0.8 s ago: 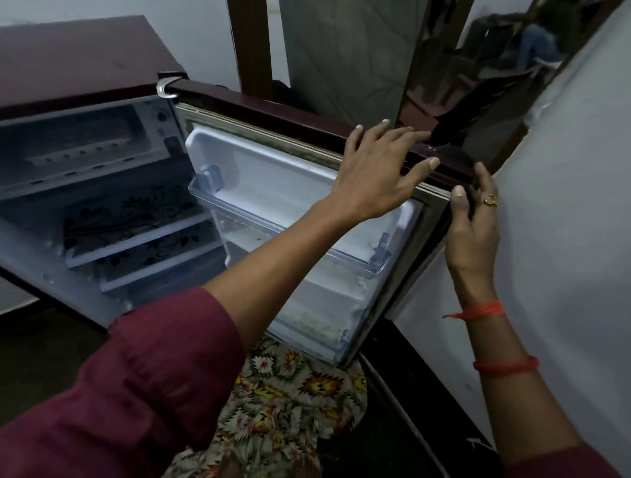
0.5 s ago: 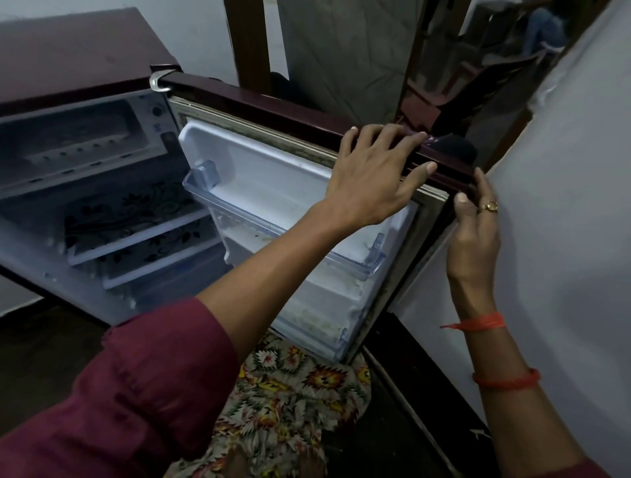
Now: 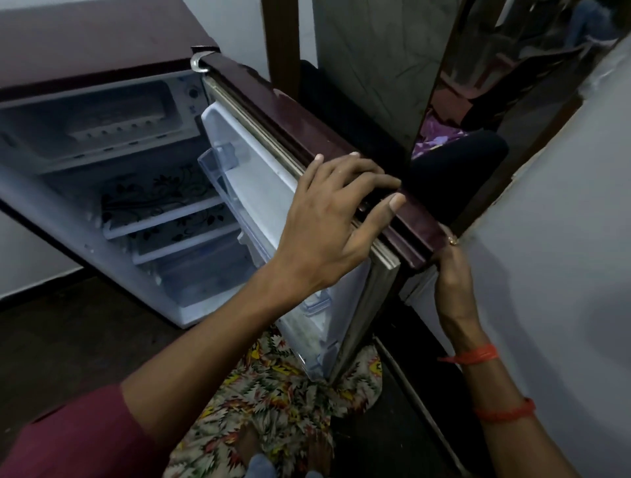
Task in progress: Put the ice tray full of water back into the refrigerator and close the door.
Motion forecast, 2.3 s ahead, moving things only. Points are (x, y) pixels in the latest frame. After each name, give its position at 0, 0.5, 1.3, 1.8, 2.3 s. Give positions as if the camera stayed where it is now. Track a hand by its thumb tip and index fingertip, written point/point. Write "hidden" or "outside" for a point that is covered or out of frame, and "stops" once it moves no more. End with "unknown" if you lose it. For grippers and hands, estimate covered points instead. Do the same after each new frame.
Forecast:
maroon refrigerator door: (301, 212) (186, 221) (65, 197) (77, 173) (79, 161)
left hand: (392, 196)/(392, 185) (164, 252)/(190, 238) outside outside outside
right hand: (432, 233)/(415, 219) (254, 316)/(254, 301) outside/(22, 292) outside outside

